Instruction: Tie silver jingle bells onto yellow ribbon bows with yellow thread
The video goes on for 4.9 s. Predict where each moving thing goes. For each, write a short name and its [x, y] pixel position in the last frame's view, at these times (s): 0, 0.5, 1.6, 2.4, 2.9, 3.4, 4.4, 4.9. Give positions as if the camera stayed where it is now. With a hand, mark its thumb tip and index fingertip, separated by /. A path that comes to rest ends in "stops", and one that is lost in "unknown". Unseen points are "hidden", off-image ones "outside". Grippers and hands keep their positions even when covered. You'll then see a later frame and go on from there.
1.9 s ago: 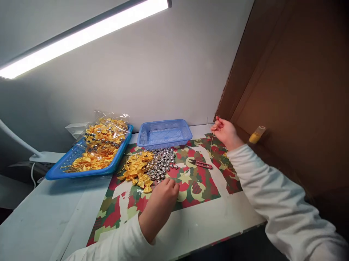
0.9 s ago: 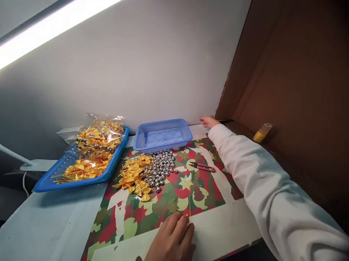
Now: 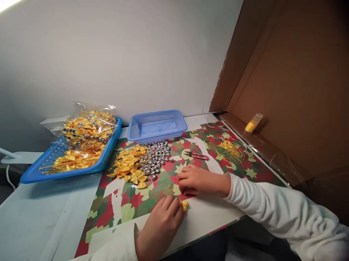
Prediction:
yellow ribbon bow with silver bell: [184, 206] [183, 191] stops
yellow thread: hidden hidden [165, 152] [179, 160] [178, 160] [176, 166] [181, 175] [180, 175]
left hand: [180, 212]/[180, 215] [185, 197]/[182, 204] [141, 142]/[142, 146] [181, 171]/[174, 160] [169, 163]/[169, 170] [173, 163]/[173, 165] [179, 172]/[181, 173] [179, 171]/[182, 175]
right hand: [183, 192]/[183, 192] [177, 174]/[179, 176] [180, 168]/[179, 158] [185, 158]/[183, 161] [187, 159]/[186, 162] [179, 165]/[182, 164] [181, 166]/[184, 167] [181, 169]/[183, 169]

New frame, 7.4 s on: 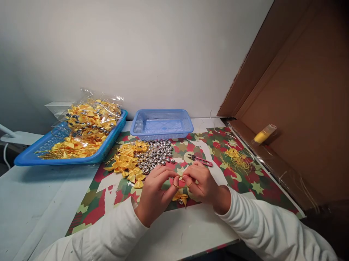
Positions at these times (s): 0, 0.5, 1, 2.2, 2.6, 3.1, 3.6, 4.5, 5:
yellow ribbon bow with silver bell: [181, 197] [181, 197] [181, 197] [181, 197] [181, 197] [182, 198] [181, 199] [179, 173] [179, 176]
left hand: [177, 177]/[178, 182] [179, 181]/[181, 179] [182, 180]/[184, 181] [182, 181]/[183, 185] [182, 186]/[179, 185] [181, 195]/[175, 195] [178, 197]/[173, 198] [181, 178]/[177, 182] [184, 182]/[180, 184]
right hand: [185, 177]/[185, 185] [185, 179]/[187, 187] [187, 178]/[189, 187] [188, 183]/[191, 188] [188, 180]/[193, 189] [186, 181]/[191, 188] [183, 183]/[189, 189] [183, 176]/[189, 185] [182, 177]/[183, 185]

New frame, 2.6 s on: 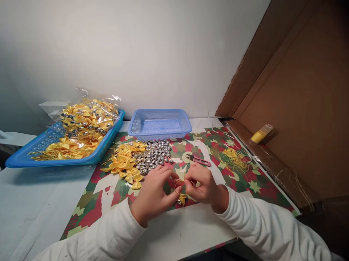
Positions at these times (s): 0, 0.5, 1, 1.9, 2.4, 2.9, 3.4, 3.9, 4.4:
yellow ribbon bow with silver bell: [182, 199] [180, 199] [179, 199] [177, 173] [178, 175] [179, 174] [180, 173] [180, 175] [176, 174]
yellow thread: [183, 188] [181, 187] [180, 185] [180, 184] [179, 187] [179, 181] [179, 182] [178, 185] [180, 180]
left hand: [180, 186]/[178, 185] [179, 195]/[173, 195] [176, 197]/[171, 198] [179, 178]/[175, 182] [182, 182]/[178, 185] [170, 178]/[170, 186] [180, 177]/[175, 179] [181, 179]/[178, 184] [177, 176]/[173, 185]
right hand: [187, 180]/[191, 189] [184, 181]/[189, 188] [182, 184]/[187, 189] [182, 176]/[187, 185] [180, 177]/[182, 185] [183, 175]/[186, 184] [181, 175]/[186, 184] [182, 176]/[184, 184] [181, 180]/[177, 178]

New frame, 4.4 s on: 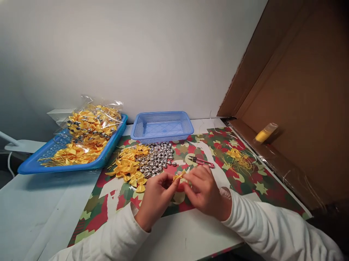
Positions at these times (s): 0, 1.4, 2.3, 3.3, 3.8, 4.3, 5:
yellow ribbon bow with silver bell: [179, 178] [178, 177] [182, 186] [180, 184] [171, 174] [178, 186] [175, 181]
yellow thread: [184, 183] [197, 171] [256, 145] [210, 140] [237, 140] [217, 140] [182, 183]
left hand: [180, 179]/[177, 188] [174, 179]/[173, 184] [176, 190]/[182, 192] [182, 185]/[174, 189] [171, 179]/[165, 182] [176, 187]/[170, 190] [173, 185]/[168, 189]
right hand: [184, 183]/[181, 181] [212, 162]/[214, 171] unknown

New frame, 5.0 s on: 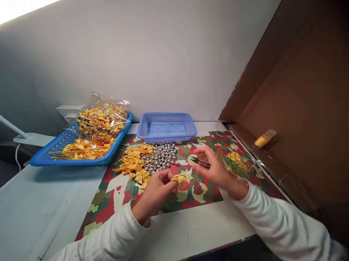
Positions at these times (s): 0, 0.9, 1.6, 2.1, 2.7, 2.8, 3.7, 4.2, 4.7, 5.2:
yellow ribbon bow with silver bell: [179, 179] [181, 179] [185, 178] [185, 180] [178, 175] [179, 173] [173, 165] [161, 168] [101, 148] [137, 155]
yellow thread: [186, 181] [181, 185] [186, 187] [187, 189] [193, 180] [191, 188] [187, 190] [186, 166] [180, 144] [180, 145]
left hand: [177, 183]/[173, 186] [185, 181]/[178, 187] [186, 182]/[183, 189] [187, 183]/[184, 191] [181, 174]/[171, 182] [180, 172]/[171, 181] [171, 169]/[165, 179] [158, 170]/[151, 177] [91, 152]/[99, 150] [141, 160]/[138, 164]
right hand: [194, 165]/[195, 155] [182, 183]/[183, 182] [187, 180]/[189, 183] [187, 181]/[188, 184] [205, 181]/[213, 193] [202, 196]/[209, 207] [211, 195]/[204, 196] [215, 151]/[222, 156] [255, 128]/[259, 132] [217, 131]/[219, 136]

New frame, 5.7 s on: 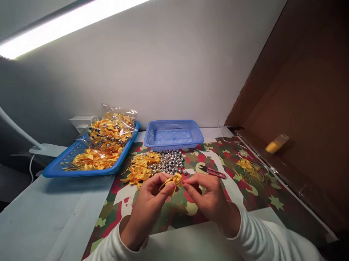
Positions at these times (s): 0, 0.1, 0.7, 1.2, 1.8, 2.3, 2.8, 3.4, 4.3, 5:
yellow ribbon bow with silver bell: [176, 180] [177, 180] [178, 180] [179, 181] [180, 185] [180, 185] [180, 185] [180, 187] [178, 187] [177, 184]
yellow thread: [173, 191] [174, 192] [175, 194] [175, 196] [176, 201] stops
left hand: [176, 182]/[170, 191] [177, 182]/[170, 192] [177, 182]/[173, 192] [178, 183]/[172, 193] [179, 188]/[171, 195] [178, 188]/[171, 195] [180, 188]/[173, 194] [180, 189]/[175, 192] [178, 187]/[174, 190] [180, 184]/[175, 189]

